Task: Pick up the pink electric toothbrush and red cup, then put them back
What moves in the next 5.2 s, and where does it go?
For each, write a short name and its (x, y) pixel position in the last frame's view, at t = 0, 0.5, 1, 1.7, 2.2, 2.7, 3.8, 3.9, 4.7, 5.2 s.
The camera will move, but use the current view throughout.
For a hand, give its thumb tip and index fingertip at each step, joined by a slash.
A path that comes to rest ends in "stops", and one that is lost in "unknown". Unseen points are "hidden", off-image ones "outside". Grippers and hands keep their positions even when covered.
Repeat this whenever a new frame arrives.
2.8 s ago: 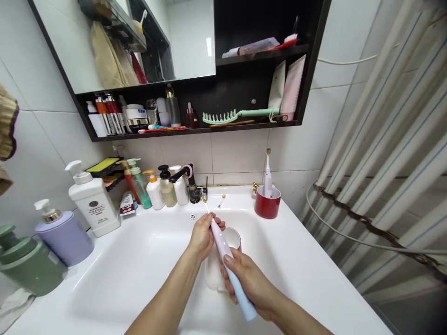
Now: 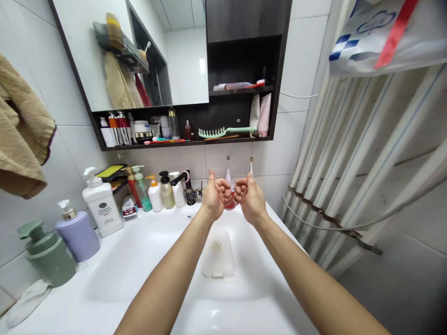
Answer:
pink cartoon-print electric toothbrush: (251, 170) (251, 170) (263, 189) (219, 219) (210, 234) (209, 261) (199, 260) (200, 261) (235, 235) (235, 220)
red cup with gold handle: (252, 198) (252, 198) (254, 201) (222, 241) (226, 247) stops
white brush head with beige bristles: (251, 162) (251, 162) (255, 163) (200, 181) (188, 184) (185, 220) (178, 226) (177, 226) (200, 205) (205, 202)
left hand: (214, 171)/(229, 184) (233, 185)/(244, 203) (248, 195)/(245, 194) (222, 211)/(216, 209) (212, 219)/(208, 217) (194, 230)/(196, 231) (185, 234)/(186, 235) (185, 234)/(187, 235) (201, 213)/(200, 215) (208, 202)/(205, 204)
right hand: (249, 175)/(238, 183) (250, 193)/(253, 194) (257, 206)/(257, 202) (226, 249)/(226, 243) (229, 248)/(224, 238) (218, 273)/(216, 272) (211, 272)/(210, 283) (211, 272)/(211, 280) (237, 243)/(236, 239) (240, 234)/(237, 232)

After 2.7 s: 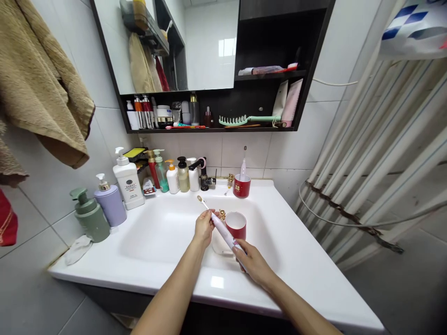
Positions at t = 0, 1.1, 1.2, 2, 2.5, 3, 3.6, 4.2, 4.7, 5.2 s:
pink cartoon-print electric toothbrush: (226, 236) (218, 235) (219, 235) (251, 217) (252, 204) (249, 211) (233, 236) (233, 238) (230, 234) hidden
white brush head with yellow bristles: (227, 191) (227, 191) (227, 191) (227, 191) (227, 191) (224, 184) (207, 197) (210, 196) (210, 192) hidden
white brush head with beige bristles: (203, 202) (195, 207) (194, 207) (214, 191) (218, 189) stops
left hand: (212, 210)/(213, 211) (202, 213)/(204, 215) (202, 213)/(204, 214) (216, 197)/(215, 199) (222, 189)/(219, 191) (224, 191)/(223, 191) (215, 202)/(214, 205) (217, 203)/(219, 206) (218, 201)/(218, 204) (227, 201)/(229, 200)
right hand: (234, 247)/(231, 247) (227, 246)/(225, 255) (227, 246)/(226, 253) (253, 225)/(250, 223) (256, 218)/(251, 216) (253, 224)/(247, 220) (240, 249)/(235, 244) (236, 249)/(230, 244) (232, 246)/(228, 244) unknown

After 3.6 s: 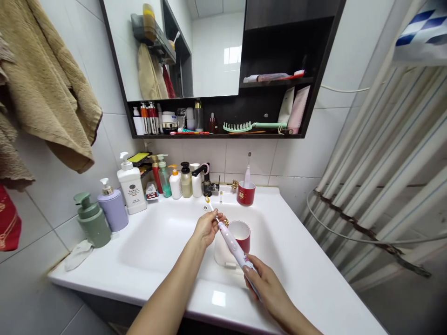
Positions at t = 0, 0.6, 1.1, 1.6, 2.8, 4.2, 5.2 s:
pink and blue electric toothbrush: (247, 178) (247, 178) (247, 178) (247, 178) (247, 178) (235, 220) (227, 247)
pink cartoon-print electric toothbrush: (235, 249) (235, 251) (232, 247) hidden (275, 189) (275, 183) (275, 183)
red cup with gold handle: (246, 194) (246, 194) (246, 194) (246, 194) (246, 194) (238, 244) (235, 234)
red cup with gold handle: (240, 237) (240, 237) (240, 237) (240, 237) (277, 209) (272, 200) (272, 200)
white brush head with dark bristles: (249, 158) (249, 158) (249, 158) (249, 158) (249, 158) (234, 192) (204, 211)
white brush head with yellow bristles: (210, 205) (212, 204) (212, 200) hidden (279, 163) stops
left hand: (217, 210)/(217, 213) (220, 211)/(222, 215) (220, 210)/(221, 213) (230, 210)/(232, 208) (275, 207)/(274, 203) (237, 243)/(239, 237) (212, 218)/(213, 219)
right hand: (243, 264)/(238, 258) (238, 264)/(233, 257) (235, 261)/(231, 257) unknown

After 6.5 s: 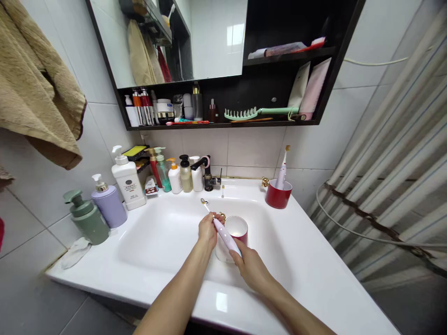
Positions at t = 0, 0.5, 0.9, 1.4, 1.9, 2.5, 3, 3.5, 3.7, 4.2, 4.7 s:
pink and blue electric toothbrush: (229, 242) (253, 233) (247, 231) (250, 232) (241, 252) (238, 262) (236, 260) (235, 262) (234, 260) (232, 251) (237, 204)
white brush head with dark bristles: (206, 206) (224, 191) (231, 188) stops
white brush head with beige bristles: (223, 190) (223, 190) (223, 190) (224, 188) (215, 199) (211, 201) (210, 203) (210, 203) (212, 202) (214, 197) (243, 162)
left hand: (213, 214)/(216, 215) (231, 193)/(233, 195) (233, 188)/(230, 188) (226, 194)/(223, 194) (219, 207)/(220, 210) (218, 213)/(219, 214) (218, 214)/(219, 216) (219, 215)/(220, 217) (220, 213)/(221, 217) (220, 208)/(222, 213) (231, 221)/(231, 217)
right hand: (231, 249)/(226, 243) (258, 239)/(250, 231) (255, 240)/(247, 233) (256, 239)/(248, 231) (242, 256)/(235, 247) (237, 263)/(230, 253) (235, 263)/(229, 252) (232, 259)/(225, 254) (232, 257)/(225, 248) (230, 248)/(224, 242) (234, 196)/(234, 200)

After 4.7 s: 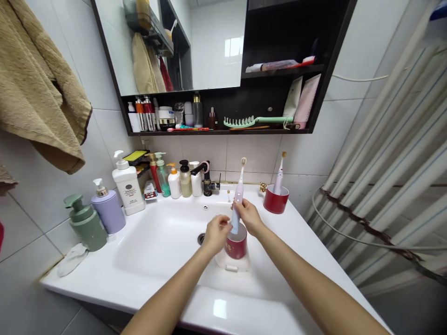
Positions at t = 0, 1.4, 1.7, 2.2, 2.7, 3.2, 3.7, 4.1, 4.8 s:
pink and blue electric toothbrush: (237, 208) (251, 175) stops
pink cartoon-print electric toothbrush: (279, 181) (279, 181) (279, 181) (279, 181) (279, 181) (280, 191) (229, 220) (220, 220) (224, 243)
red cup with gold handle: (236, 243) (251, 194) stops
red cup with gold handle: (276, 199) (276, 199) (276, 199) (276, 199) (272, 199) (277, 210) (233, 245) (233, 244) (236, 241)
white brush head with yellow bristles: (283, 159) (283, 159) (283, 159) (283, 159) (283, 159) (283, 162) (226, 190) (195, 179) (198, 209)
white brush head with beige bristles: (242, 167) (252, 156) stops
left hand: (231, 226)/(231, 221) (251, 193)/(255, 187) (249, 181)/(238, 166) (233, 175)/(248, 192) (240, 185)/(251, 206) (246, 204)/(248, 212) (233, 215)/(231, 210) (211, 201)/(211, 199) (206, 218)/(207, 217)
right hand: (234, 200)/(234, 205) (249, 175)/(250, 175) (258, 179)/(264, 164) (271, 182)/(258, 190) (274, 183)/(275, 195) (276, 211)/(279, 212) (236, 249)/(237, 250) (238, 248)/(237, 242) (230, 258)/(226, 254)

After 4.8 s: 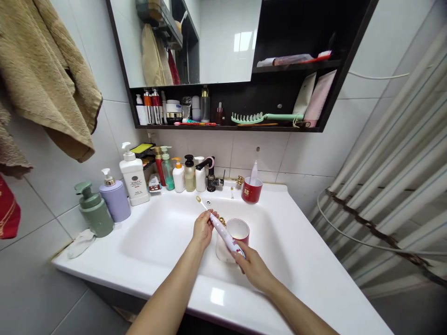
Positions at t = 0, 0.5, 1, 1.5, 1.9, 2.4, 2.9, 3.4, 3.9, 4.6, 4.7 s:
pink cartoon-print electric toothbrush: (227, 237) (224, 238) (236, 236) (247, 224) (253, 221) (245, 233) (242, 248) stops
white brush head with dark bristles: (232, 192) (232, 192) (232, 192) (232, 192) (233, 190) (220, 192) (214, 199) (215, 202) (218, 201) (221, 199) (220, 198)
white brush head with yellow bristles: (202, 203) (199, 204) (213, 199) (226, 191) stops
left hand: (210, 212)/(211, 211) (207, 212)/(207, 212) (219, 204)/(219, 204) (229, 194)/(228, 195) (237, 197)/(236, 193) (225, 200)/(226, 199) (221, 207)/(221, 209) (223, 208)/(222, 211) (227, 210)/(226, 212) (230, 208)/(230, 210) (229, 207)/(229, 209)
right hand: (233, 251)/(229, 248) (230, 253)/(226, 251) (243, 248)/(237, 244) (254, 238)/(246, 234) (257, 234)/(250, 227) (252, 247)/(244, 242) (248, 264)/(241, 256) (247, 266)/(240, 260) (247, 263)/(239, 256) (242, 256)/(237, 258) (241, 255)/(237, 259)

